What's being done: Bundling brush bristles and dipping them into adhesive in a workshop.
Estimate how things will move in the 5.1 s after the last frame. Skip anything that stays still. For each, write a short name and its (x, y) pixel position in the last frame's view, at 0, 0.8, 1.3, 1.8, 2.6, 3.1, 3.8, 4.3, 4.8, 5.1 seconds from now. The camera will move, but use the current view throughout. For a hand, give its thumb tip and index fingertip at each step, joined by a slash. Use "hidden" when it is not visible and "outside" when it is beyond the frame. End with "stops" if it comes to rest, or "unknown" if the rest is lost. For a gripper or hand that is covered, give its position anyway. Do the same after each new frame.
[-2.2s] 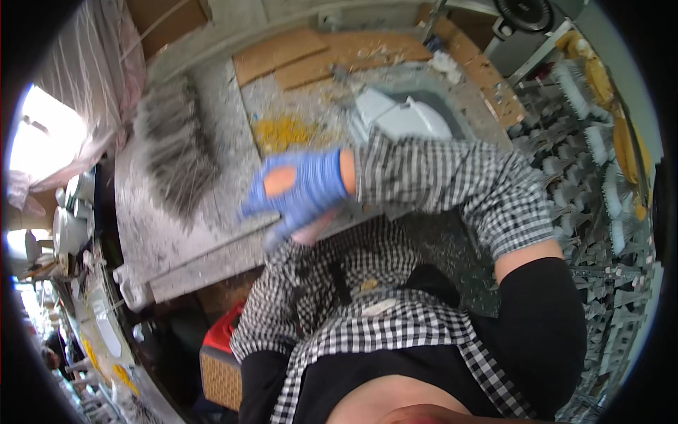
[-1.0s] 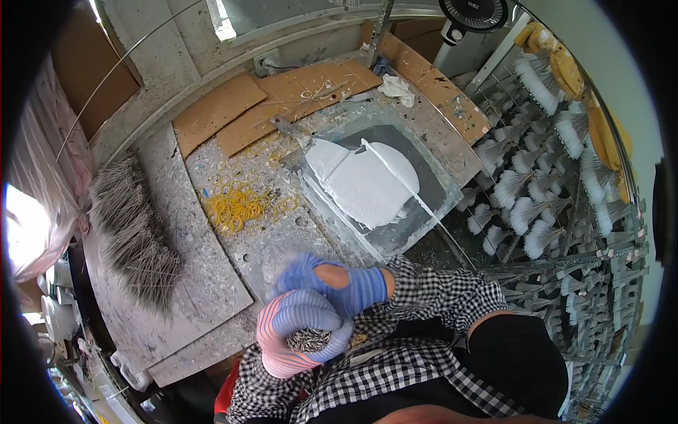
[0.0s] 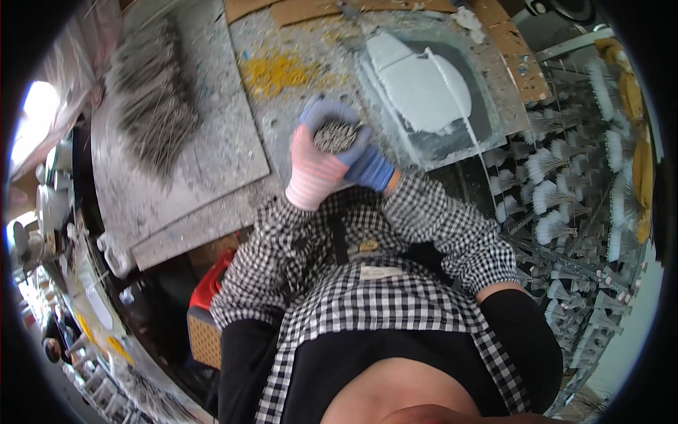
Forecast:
bundle of gray bristles: (335, 137) hidden hidden hidden hidden hidden (415, 113) (284, 139) (236, 86) (258, 104)
left hand: (365, 134)/(354, 122) (356, 134)/(362, 119) (361, 135)/(373, 122) (443, 89)/(451, 82) (455, 94)/(458, 85) (456, 94)/(459, 88) (424, 122)/(423, 83) (297, 142)/(299, 129) (274, 78)/(263, 70) (291, 86)/(284, 89)
right hand: (318, 159)/(318, 130) (318, 161)/(316, 117) (309, 165)/(303, 133) (472, 268)/(484, 227) (410, 118)/(414, 90) (405, 110)/(415, 84) (359, 124)/(358, 94) (289, 74)/(287, 70) (292, 66)/(287, 67) (335, 84)/(301, 88)

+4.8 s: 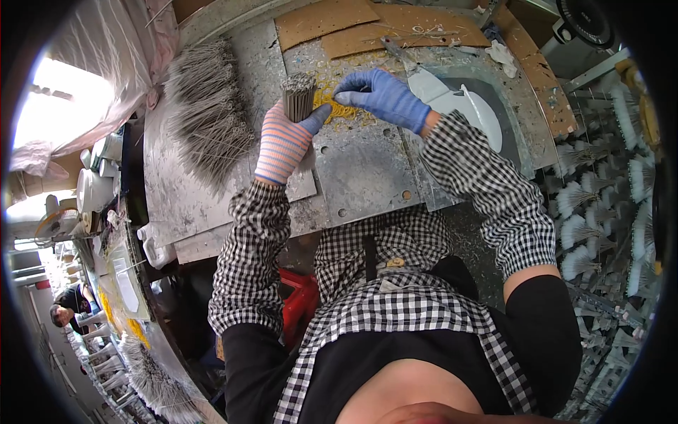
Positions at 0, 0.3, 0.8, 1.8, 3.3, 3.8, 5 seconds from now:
bundle of gray bristles: (298, 110) (315, 128) (380, 161) (368, 153) (350, 143) (407, 119) (438, 134)
yellow rubber band: (332, 100) hidden hidden (350, 141) (312, 127) (398, 80) hidden
left hand: (329, 107)/(320, 99) (343, 116)/(337, 117) (387, 175)/(383, 150) (381, 160)/(379, 145) (355, 137)/(360, 119) (429, 116)/(424, 108) (456, 136)/(455, 111)
right hand: (344, 97)/(340, 96) (376, 119)/(350, 121) (404, 87)/(386, 89) (383, 162)/(385, 142) (451, 193)/(453, 187) (433, 150)/(435, 143) (453, 147)/(454, 137)

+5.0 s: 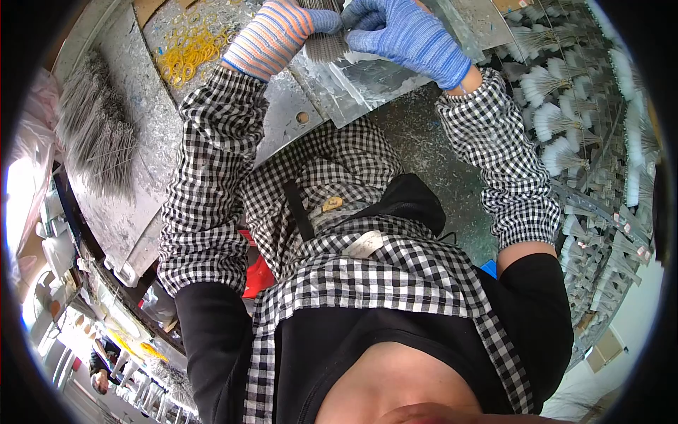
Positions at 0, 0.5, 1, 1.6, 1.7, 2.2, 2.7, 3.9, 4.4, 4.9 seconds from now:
bundle of gray bristles: (323, 26) (329, 29) (380, 17) (397, 24) (395, 23) (401, 24) (385, 17) (251, 95) (226, 107) (223, 94)
yellow rubber band: hidden hidden hidden (390, 21) (387, 21) (391, 21) (391, 16) hidden (175, 114) (185, 68)
left hand: (349, 19)/outside (347, 10)/outside (376, 6)/outside (363, 18)/outside (362, 18)/outside (361, 17)/outside (358, 19)/outside (243, 89)/(252, 84) (187, 107)/(216, 80) (226, 85)/(216, 47)
right hand: (353, 37)/(354, 24) (348, 27)/(355, 17) (361, 28)/(361, 9) (364, 36)/(349, 19) (365, 37)/(350, 19) (367, 35)/(354, 19) (357, 38)/(354, 16) (353, 108)/(356, 94) (361, 96)/(360, 83) (290, 112)/(291, 98)

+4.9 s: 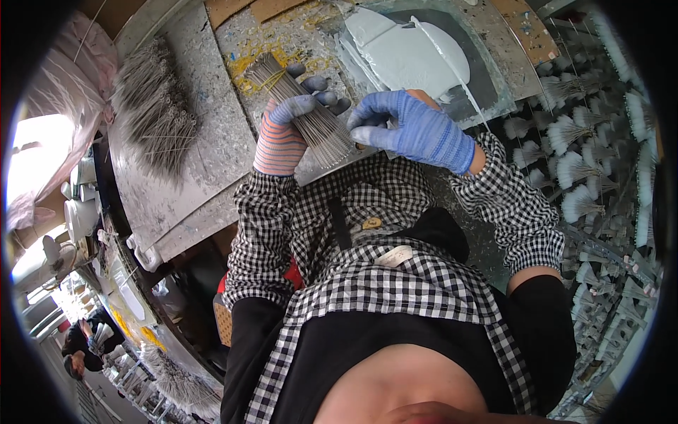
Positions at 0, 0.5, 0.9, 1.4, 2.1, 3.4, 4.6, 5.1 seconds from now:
bundle of gray bristles: (302, 109) (317, 97) (330, 84) (335, 75) (436, 63) (305, 122) (307, 147) (299, 130)
yellow rubber band: (273, 78) (299, 64) (317, 49) (321, 37) (436, 60) hidden (277, 117) (277, 102)
left hand: (308, 102)/(300, 68) (330, 96)/(327, 61) (345, 82)/(343, 53) (347, 73)/(350, 42) (421, 62)/(437, 45) (291, 118)/(309, 111) (335, 163)/(302, 114) (330, 149)/(313, 109)
right hand: (359, 136)/(359, 125) (352, 139)/(357, 125) (367, 128)/(364, 114) (372, 114)/(369, 105) (406, 76)/(413, 59) (419, 153)/(420, 141) (347, 173)/(349, 145) (338, 155)/(340, 135)

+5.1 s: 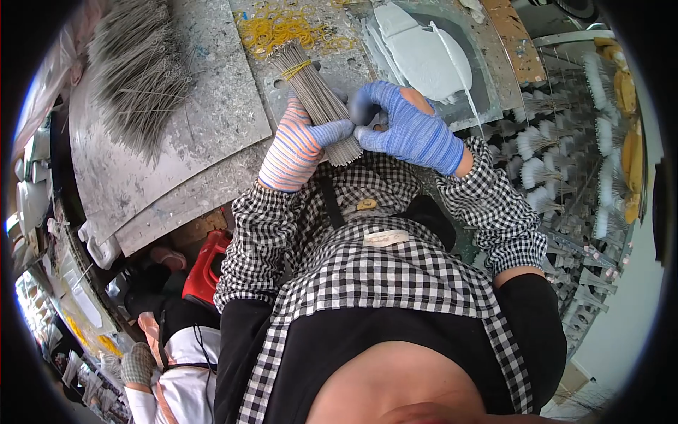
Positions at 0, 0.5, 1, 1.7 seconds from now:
bundle of gray bristles: (317, 103) (326, 89) (414, 45) (446, 62)
yellow rubber band: (297, 69) (308, 55) (377, 53) (444, 61)
left hand: (351, 126)/(331, 84) (356, 118)/(332, 64) (439, 64)/(432, 20) (438, 58)/(453, 49)
right hand: (361, 133)/(361, 114) (372, 117)/(369, 105) (421, 79)/(420, 64) (419, 71)/(414, 52)

